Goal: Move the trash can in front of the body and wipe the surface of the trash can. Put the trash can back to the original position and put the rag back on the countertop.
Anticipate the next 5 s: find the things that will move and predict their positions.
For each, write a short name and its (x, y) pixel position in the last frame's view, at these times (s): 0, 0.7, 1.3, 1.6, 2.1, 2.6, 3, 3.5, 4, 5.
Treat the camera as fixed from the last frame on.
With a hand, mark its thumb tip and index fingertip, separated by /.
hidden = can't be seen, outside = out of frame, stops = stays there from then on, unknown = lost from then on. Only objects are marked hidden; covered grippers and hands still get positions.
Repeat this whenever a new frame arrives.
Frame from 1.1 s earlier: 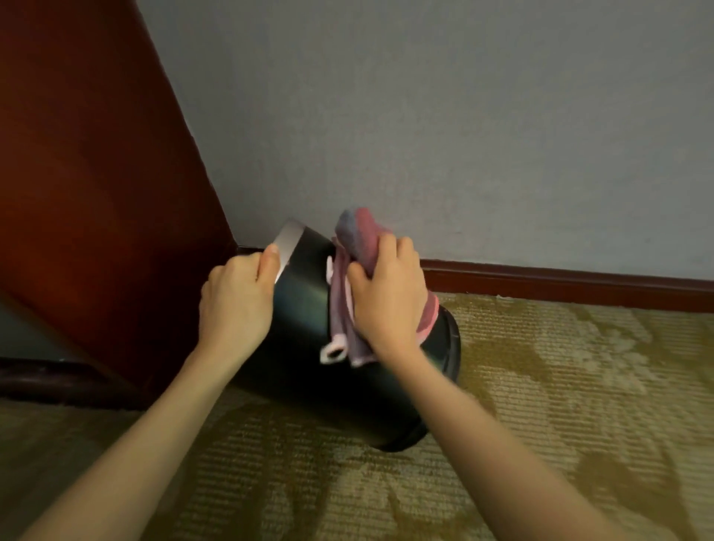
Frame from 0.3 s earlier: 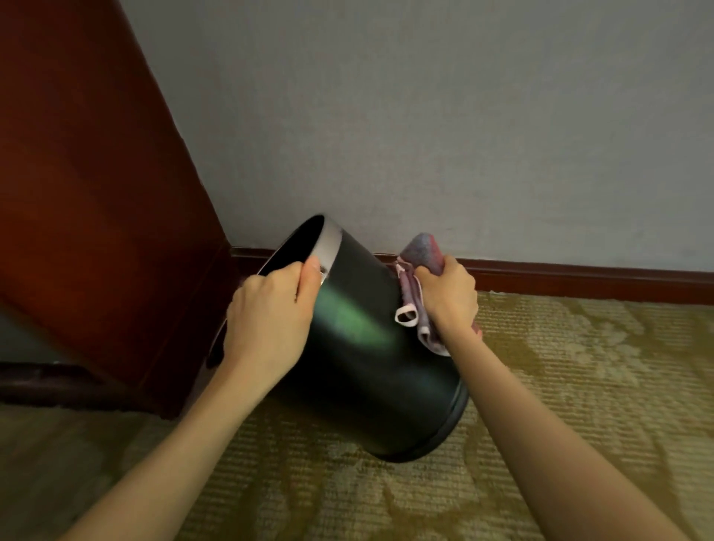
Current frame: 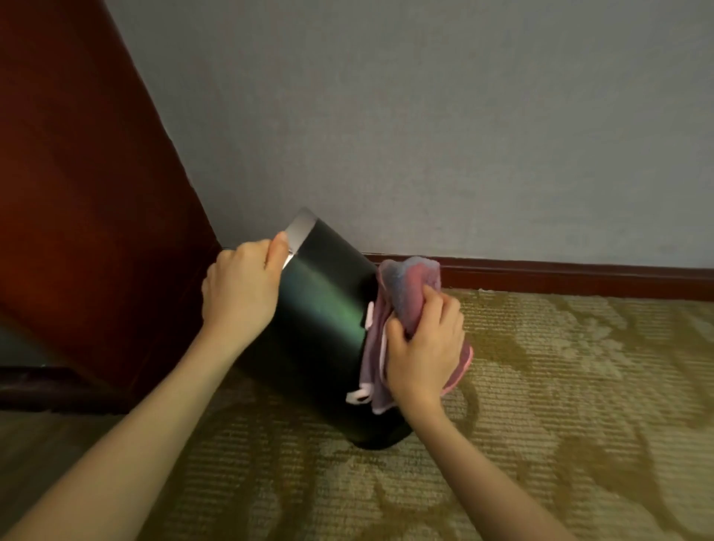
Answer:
black trash can with silver rim: (324, 329) (319, 336) (345, 330) (365, 335) (406, 342) stops
purple and pink rag: (406, 329) (344, 297) (460, 362) (495, 388) (605, 397) (605, 349) (489, 344) (434, 207) hidden hidden
left hand: (278, 227)/(267, 275) (281, 242)/(288, 285) (353, 247)/(347, 297) (429, 312)/(400, 307) (541, 367)/(532, 345) (457, 315)/(465, 315) (424, 252)/(416, 215) (393, 128)/(376, 124) unknown
right hand: (395, 317)/(418, 296) (328, 273)/(352, 251) (463, 337)/(483, 331) (510, 355)/(515, 356) (626, 367)/(621, 366) (623, 316)/(616, 316) (474, 300)/(470, 280) (399, 183)/(422, 123) outside unknown

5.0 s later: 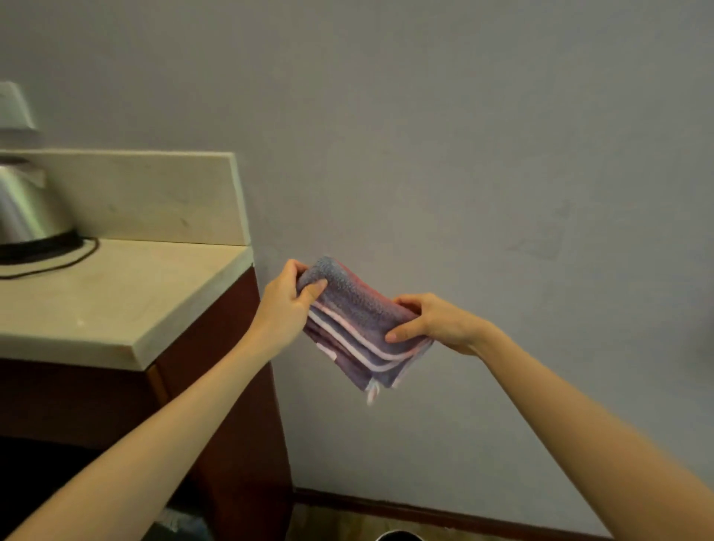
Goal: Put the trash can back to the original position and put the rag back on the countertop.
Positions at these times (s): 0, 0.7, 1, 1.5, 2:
purple and pink rag: (359, 325) (234, 271) (215, 257) (198, 245) (206, 251)
left hand: (321, 278)/(313, 281) (183, 232)/(175, 237) (165, 225)/(157, 230) (158, 223)/(149, 224) (172, 237)/(167, 241)
right hand: (388, 342)/(381, 321) (272, 269)/(279, 250) (247, 243)/(262, 236) (208, 243)/(232, 225) (223, 243)/(236, 229)

